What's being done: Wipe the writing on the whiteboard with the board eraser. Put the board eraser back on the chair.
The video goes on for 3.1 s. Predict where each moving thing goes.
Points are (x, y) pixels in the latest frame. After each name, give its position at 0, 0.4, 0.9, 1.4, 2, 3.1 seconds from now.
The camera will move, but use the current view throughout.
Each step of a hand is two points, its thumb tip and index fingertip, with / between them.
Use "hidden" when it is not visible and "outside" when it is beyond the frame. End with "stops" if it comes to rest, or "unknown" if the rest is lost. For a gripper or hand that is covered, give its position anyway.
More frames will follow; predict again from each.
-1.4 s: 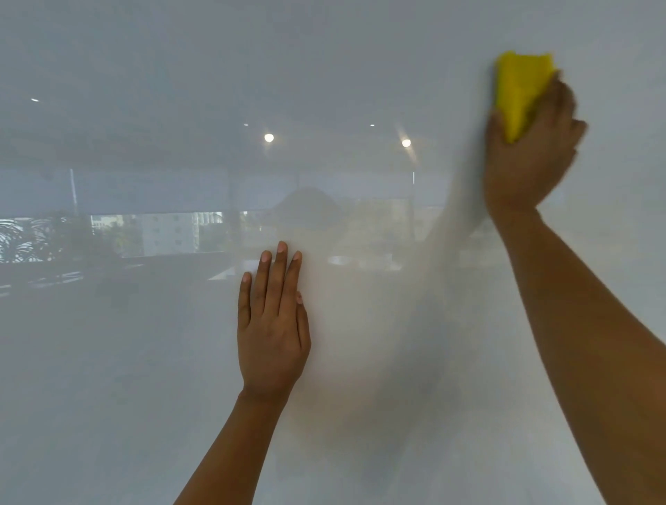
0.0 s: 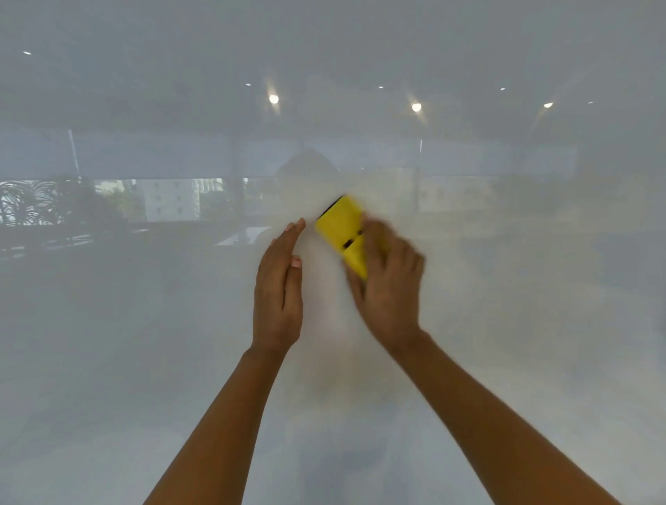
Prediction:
yellow board eraser: (352, 236) (339, 424) (435, 334) (528, 367) outside outside
left hand: (291, 256)/(298, 225) (281, 280)/(288, 249) (360, 317)/(365, 289) (504, 383)/(499, 327) outside outside
right hand: (349, 258)/(371, 218) (343, 431)/(315, 419) (432, 356)/(444, 319) (526, 394)/(525, 344) outside outside

